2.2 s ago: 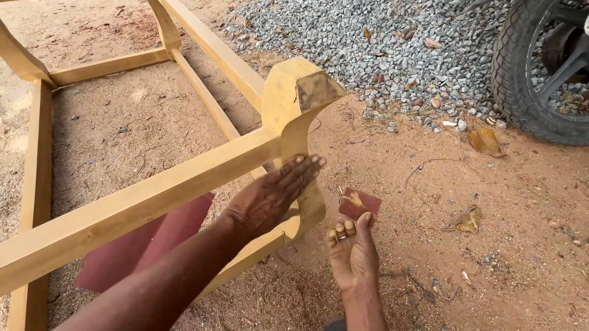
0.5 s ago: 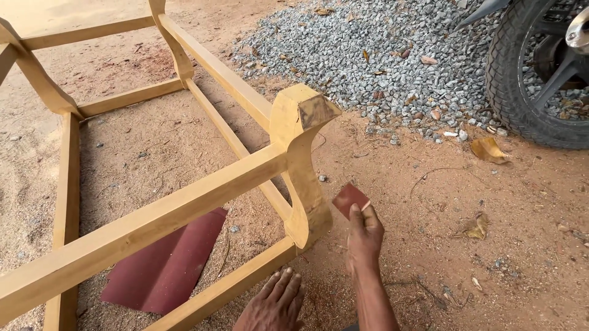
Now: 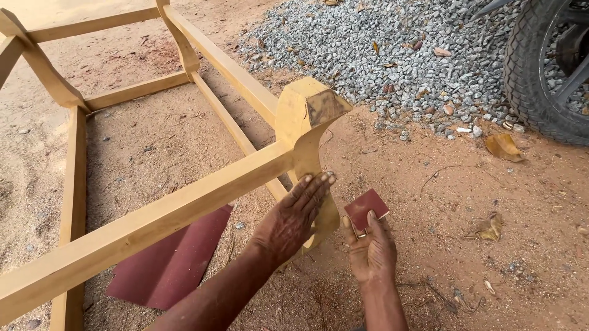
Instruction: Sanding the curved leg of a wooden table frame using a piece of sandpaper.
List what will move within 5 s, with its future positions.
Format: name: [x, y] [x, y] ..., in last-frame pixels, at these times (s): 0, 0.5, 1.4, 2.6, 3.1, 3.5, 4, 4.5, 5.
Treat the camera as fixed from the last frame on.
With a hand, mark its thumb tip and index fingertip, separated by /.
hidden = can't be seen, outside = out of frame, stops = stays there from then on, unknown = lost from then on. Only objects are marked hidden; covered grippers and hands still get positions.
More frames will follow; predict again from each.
small folded piece of red sandpaper: [366, 210] [373, 213] [368, 218] [368, 218] [369, 219] [351, 217] [342, 195] [315, 132] [323, 135]
left hand: [319, 236]/[327, 194] [317, 263]/[331, 209] [306, 234]/[324, 190] [313, 259]/[323, 214] [303, 266]/[310, 226] [295, 195]/[276, 150] [283, 157]/[257, 105] [258, 147]/[242, 141] [261, 148]/[240, 136]
right hand: [367, 212]/[369, 209] [378, 215]/[375, 215] [373, 220]/[371, 219] [376, 221]/[371, 222] [376, 219]/[368, 219] [354, 220]/[354, 217] [347, 198]/[346, 185] [284, 135]/[321, 121] [306, 138]/[335, 126]

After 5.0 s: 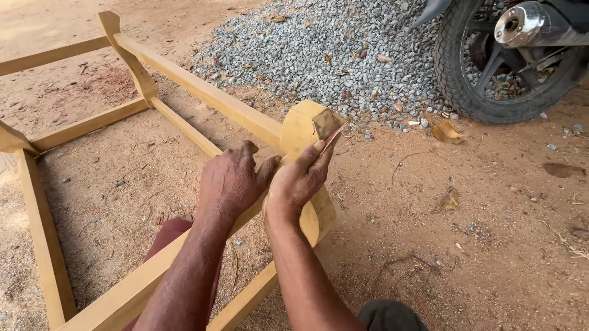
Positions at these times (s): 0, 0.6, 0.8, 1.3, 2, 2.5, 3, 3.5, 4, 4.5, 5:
small folded piece of red sandpaper: [330, 141] [346, 127] [333, 137] [329, 137] [333, 132] [326, 137] [332, 133] [324, 141] [331, 134] [333, 129] [325, 140]
left hand: [276, 160]/[250, 151] [286, 187]/[262, 180] [280, 185]/[262, 179] [281, 186]/[260, 180] [285, 183]/[262, 180] stops
right hand: [319, 145]/[337, 131] [340, 135]/[332, 133] [327, 147]/[323, 137] [321, 143]/[326, 137] [335, 138]/[331, 134] [329, 140]/[326, 141] [333, 143]/[338, 143] [335, 150]/[315, 137] [340, 138]/[311, 138] [343, 139]/[327, 129] [335, 145]/[315, 149]

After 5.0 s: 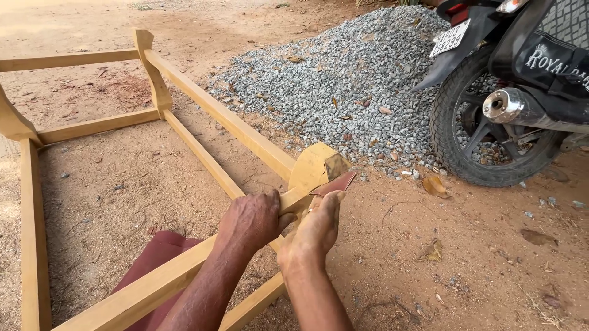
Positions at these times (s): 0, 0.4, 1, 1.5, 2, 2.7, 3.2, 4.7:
small folded piece of red sandpaper: [335, 185] [334, 182] [329, 196] [351, 184] [334, 195] [341, 190] [334, 198] [330, 200]
left hand: [294, 219]/[267, 211] [297, 218]/[269, 211] [295, 222]/[270, 212] [292, 227]/[267, 219] [280, 220]/[272, 217] [285, 225]/[268, 219] [293, 226]/[267, 217] [301, 227]/[269, 216]
right hand: [345, 191]/[324, 190] [336, 192]/[335, 191] [338, 206]/[322, 191] [352, 196]/[335, 186] [338, 209]/[323, 191] [342, 200]/[322, 191] [338, 207]/[332, 195] [341, 213]/[331, 210]

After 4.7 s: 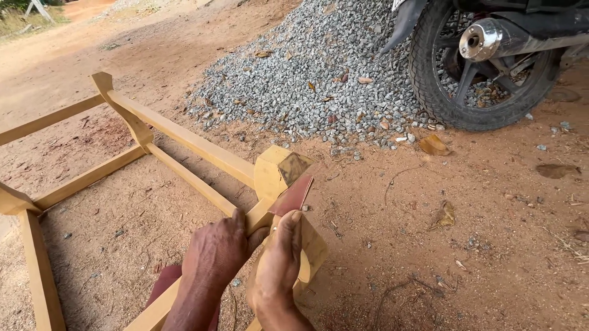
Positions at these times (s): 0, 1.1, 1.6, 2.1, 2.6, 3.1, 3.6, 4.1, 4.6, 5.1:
small folded piece of red sandpaper: [293, 196] [305, 176] [284, 195] [299, 182] [284, 195] [288, 193] [300, 190] [258, 231] [274, 207] [272, 220]
left hand: [270, 231]/[237, 229] [267, 231]/[234, 230] [270, 236]/[232, 227] [268, 241]/[234, 232] [268, 232]/[233, 228] [268, 239]/[230, 231] [263, 246]/[238, 233] [235, 281]/[201, 271] [232, 288]/[201, 275] [234, 284]/[205, 268]
right hand: [302, 209]/[302, 206] [301, 192]/[308, 193] [287, 202]/[292, 196] [298, 192]/[293, 187] [286, 202]/[280, 191] [285, 205]/[280, 198] [288, 208]/[301, 195] [252, 251]/[264, 219] [265, 231]/[281, 205] [265, 238]/[285, 213]

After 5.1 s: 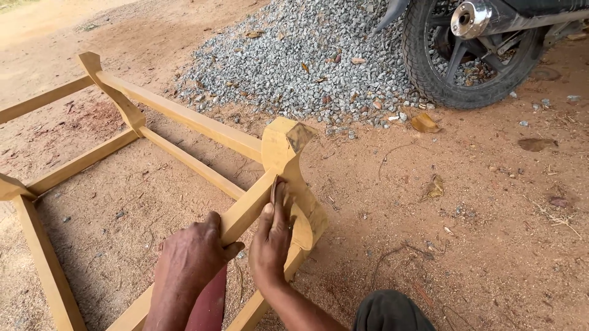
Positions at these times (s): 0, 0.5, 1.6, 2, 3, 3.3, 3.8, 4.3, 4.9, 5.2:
small folded piece of red sandpaper: [275, 189] [270, 188] [277, 186] [326, 188] [291, 180] [286, 179] [292, 186] [287, 175] [287, 177] [289, 186]
left hand: [242, 249]/[213, 236] [244, 244]/[213, 233] [229, 241]/[209, 237] [232, 235]/[211, 231] [234, 237]/[211, 234] [236, 238]/[212, 233] [233, 238]/[210, 234] stops
right hand: [270, 205]/[287, 184] [262, 212]/[275, 184] [283, 203]/[282, 177] [343, 189]/[343, 170] [296, 195]/[294, 174] [286, 194]/[287, 168] [294, 200]/[290, 180] [289, 191]/[288, 166] [288, 197]/[287, 172] [294, 204]/[291, 183]

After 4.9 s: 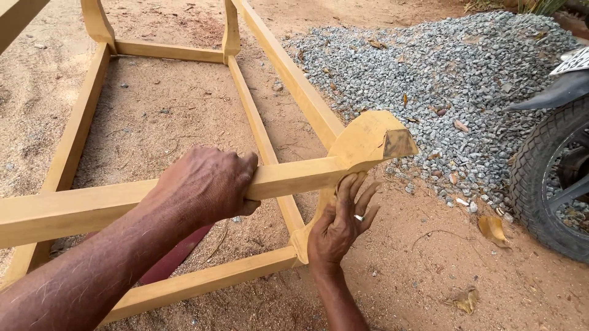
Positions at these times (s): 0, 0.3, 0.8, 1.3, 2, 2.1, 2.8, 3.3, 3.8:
small folded piece of red sandpaper: [341, 183] [337, 193] [341, 186] [341, 202] [337, 200] [359, 170] [353, 177] [346, 182] [343, 203]
right hand: [329, 202]/[345, 178] [329, 213]/[341, 191] [331, 202]/[350, 178] [334, 215]/[346, 193] [318, 218]/[336, 195] [335, 187]/[362, 171] [329, 193]/[353, 180] [324, 197]/[349, 184] [321, 216]/[345, 198]

